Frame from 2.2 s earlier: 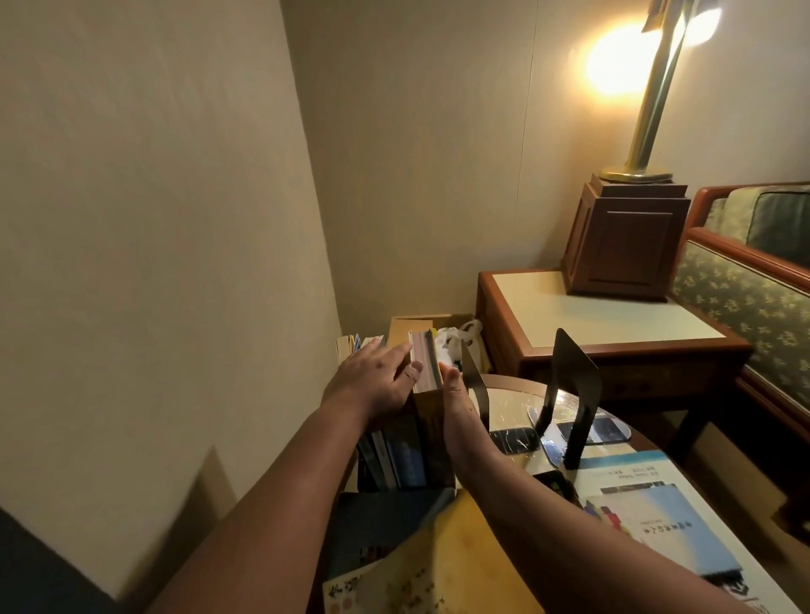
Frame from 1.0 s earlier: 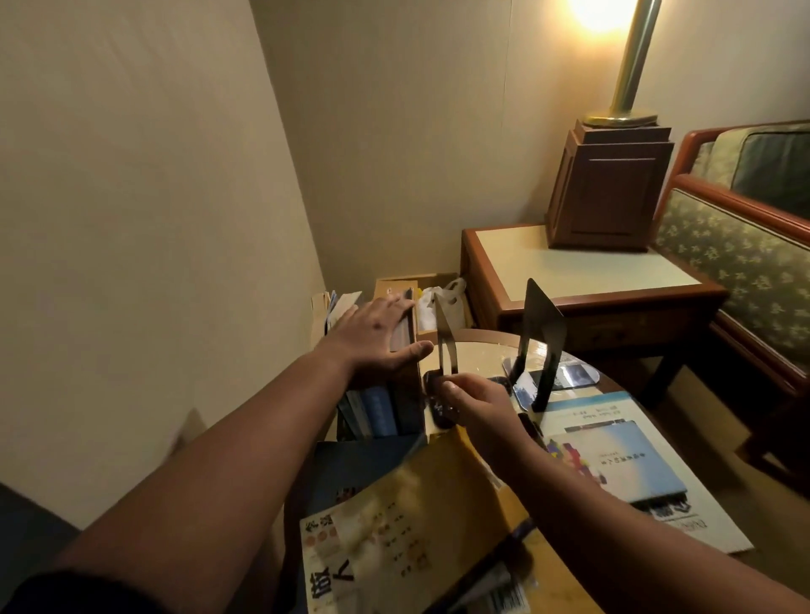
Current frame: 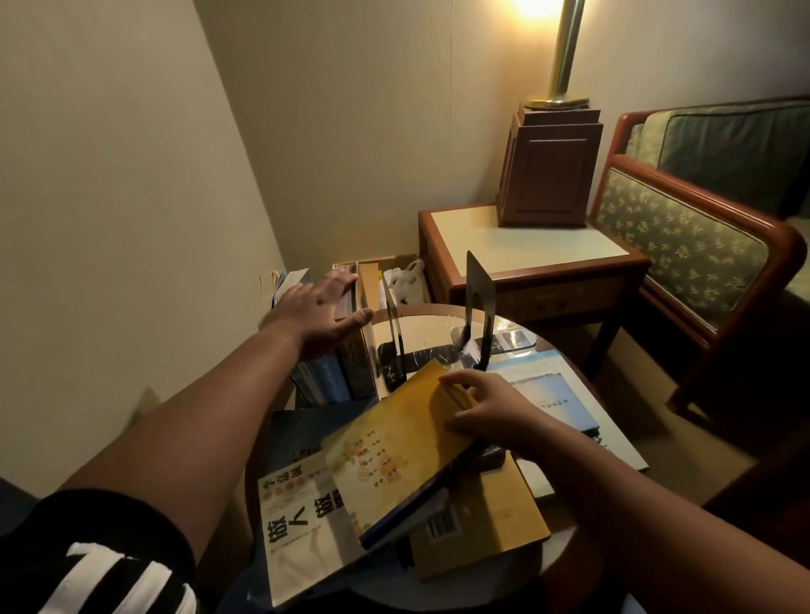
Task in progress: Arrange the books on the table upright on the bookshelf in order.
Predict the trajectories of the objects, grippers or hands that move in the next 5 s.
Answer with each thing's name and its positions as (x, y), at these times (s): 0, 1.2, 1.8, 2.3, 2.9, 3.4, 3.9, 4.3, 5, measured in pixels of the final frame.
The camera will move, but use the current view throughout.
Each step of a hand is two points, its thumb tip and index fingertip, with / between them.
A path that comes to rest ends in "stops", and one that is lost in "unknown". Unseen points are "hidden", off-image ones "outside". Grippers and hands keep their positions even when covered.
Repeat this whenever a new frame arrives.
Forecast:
yellow illustrated book with dark spine: (402, 452) (375, 311) (367, 329) (368, 334) (373, 341) stops
small black book with orange figure: (487, 456) (487, 456) (487, 456) (487, 456) (487, 456) (456, 417) (470, 405) (481, 386) (458, 387)
left hand: (371, 310)/(353, 271) (367, 310)/(349, 268) (362, 311)/(351, 271) (362, 309)/(361, 272) (377, 312)/(369, 277) stops
right hand: (447, 423)/(437, 378) (376, 276)/(369, 254) (371, 306)/(373, 302) (374, 381)/(364, 322) (392, 389)/(376, 330) (441, 434)/(454, 383) (455, 420)/(449, 371) (470, 399)/(453, 362) (458, 391)/(466, 357)

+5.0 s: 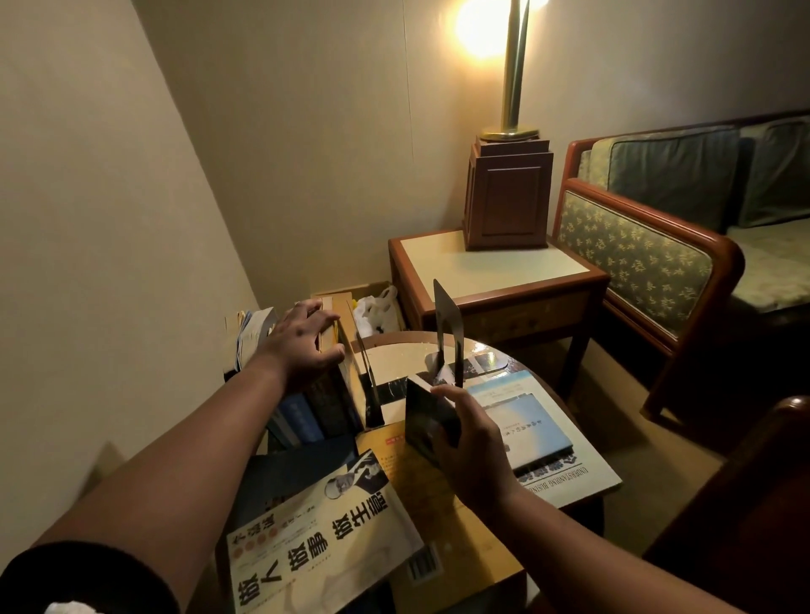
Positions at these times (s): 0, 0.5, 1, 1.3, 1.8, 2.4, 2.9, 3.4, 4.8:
small black book with orange figure: (428, 420) (400, 408) (352, 384) (349, 380) (351, 392) (350, 396) (352, 398) (354, 399) (359, 395)
right hand: (430, 423)/(435, 388) (411, 417)/(406, 369) (370, 402)/(359, 355) (358, 397)/(357, 359) (362, 425)/(354, 381) (357, 429)/(356, 391) (359, 431)/(355, 381) (363, 428)/(356, 377) (528, 442)/(558, 408)

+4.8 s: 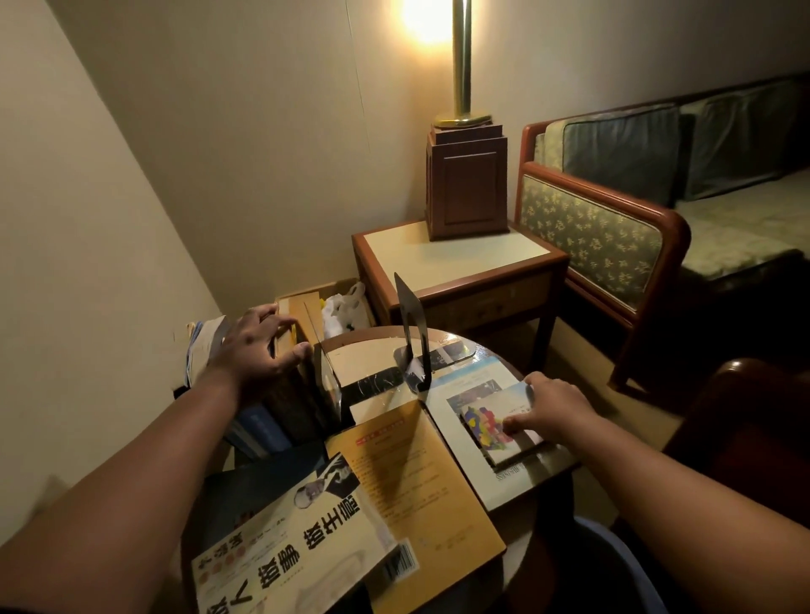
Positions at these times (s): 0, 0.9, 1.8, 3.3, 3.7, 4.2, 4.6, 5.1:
small light blue book with colorful art: (504, 422) (459, 410) (333, 398) (316, 388) (321, 390) (317, 391) (326, 386) (332, 393)
left hand: (302, 344)/(293, 319) (300, 343)/(291, 317) (296, 344)/(289, 317) (296, 345)/(290, 317) (295, 344)/(289, 316) (294, 344)/(290, 317) (297, 344)/(291, 317) (342, 342)/(327, 316)
right hand: (497, 427)/(524, 390) (472, 392)/(442, 354) (344, 389)/(334, 385) (315, 406)/(305, 364) (320, 427)/(313, 399) (318, 433)/(316, 381) (334, 432)/(330, 380) (413, 434)/(406, 410)

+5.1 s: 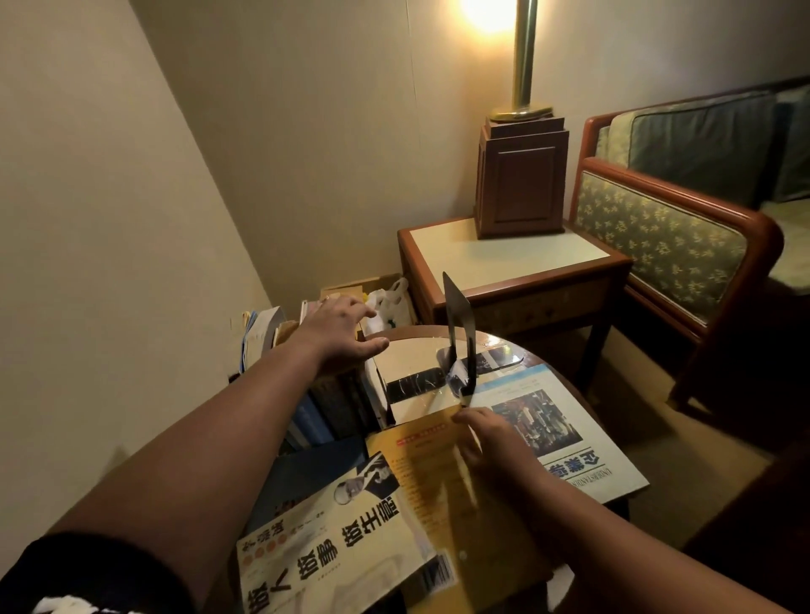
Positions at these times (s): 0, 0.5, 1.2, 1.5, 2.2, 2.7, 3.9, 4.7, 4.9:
mustard book with barcode: (458, 506) (465, 514) (507, 509) (509, 511) (444, 354) (387, 322) (371, 359) (382, 365) (382, 365)
left hand: (389, 341)/(374, 313) (382, 341)/(370, 319) (383, 338)/(371, 326) (384, 340)/(371, 327) (380, 341)/(372, 325) (385, 337)/(360, 294) (389, 339)/(361, 279) stops
right hand: (456, 441)/(450, 415) (444, 460)/(451, 396) (513, 453)/(500, 404) (526, 422)/(504, 395) (450, 278)/(437, 255) (401, 280)/(388, 251) (378, 338)/(372, 348) (496, 417)/(510, 378) (503, 403)/(522, 362)

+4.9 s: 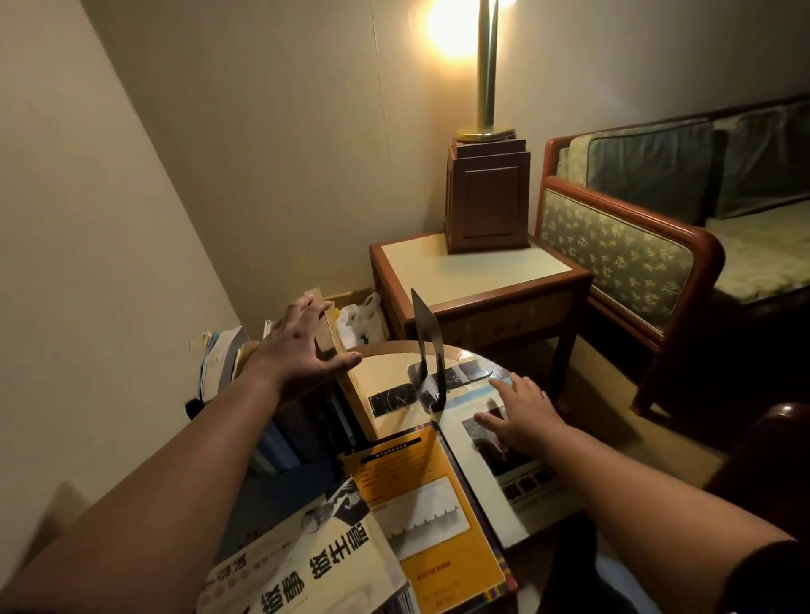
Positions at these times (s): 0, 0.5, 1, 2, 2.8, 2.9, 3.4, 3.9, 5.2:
white textbook with city photo: (506, 456) (521, 452) (532, 458) (511, 380) (506, 276) (491, 241) (367, 245) (359, 352) (351, 366)
right hand: (473, 418)/(490, 375) (494, 426)/(492, 379) (514, 383)/(492, 370) (537, 347)/(518, 309) (515, 227)/(491, 200) (499, 190)/(479, 163) (388, 186)/(372, 157) (360, 306)/(348, 290) (395, 415)/(390, 411)

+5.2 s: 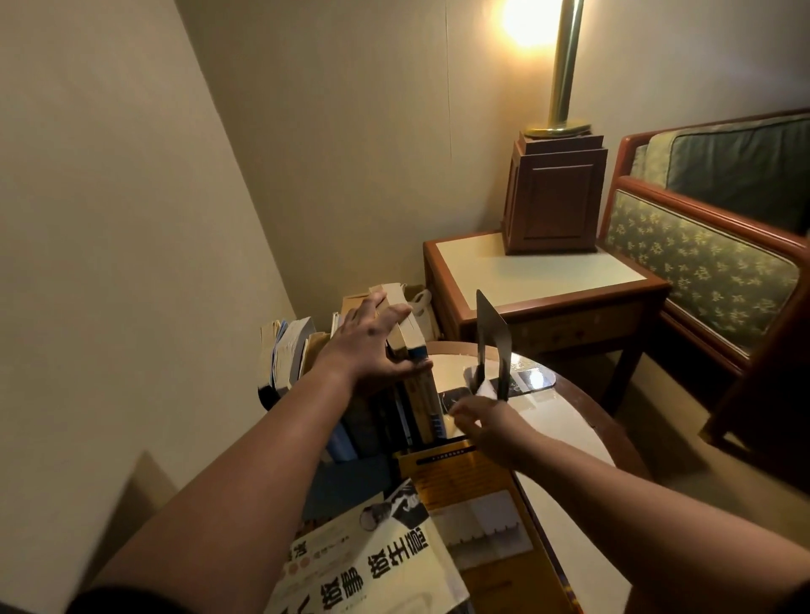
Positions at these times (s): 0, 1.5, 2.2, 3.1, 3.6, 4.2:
orange book with white chart: (483, 525) (548, 553) (552, 430) (503, 395) (442, 350) (436, 354)
right hand: (455, 420)/(449, 415) (569, 475)/(541, 435) (549, 376)/(528, 333) (504, 330)/(477, 299) (436, 304)/(426, 287) (435, 302)/(429, 319)

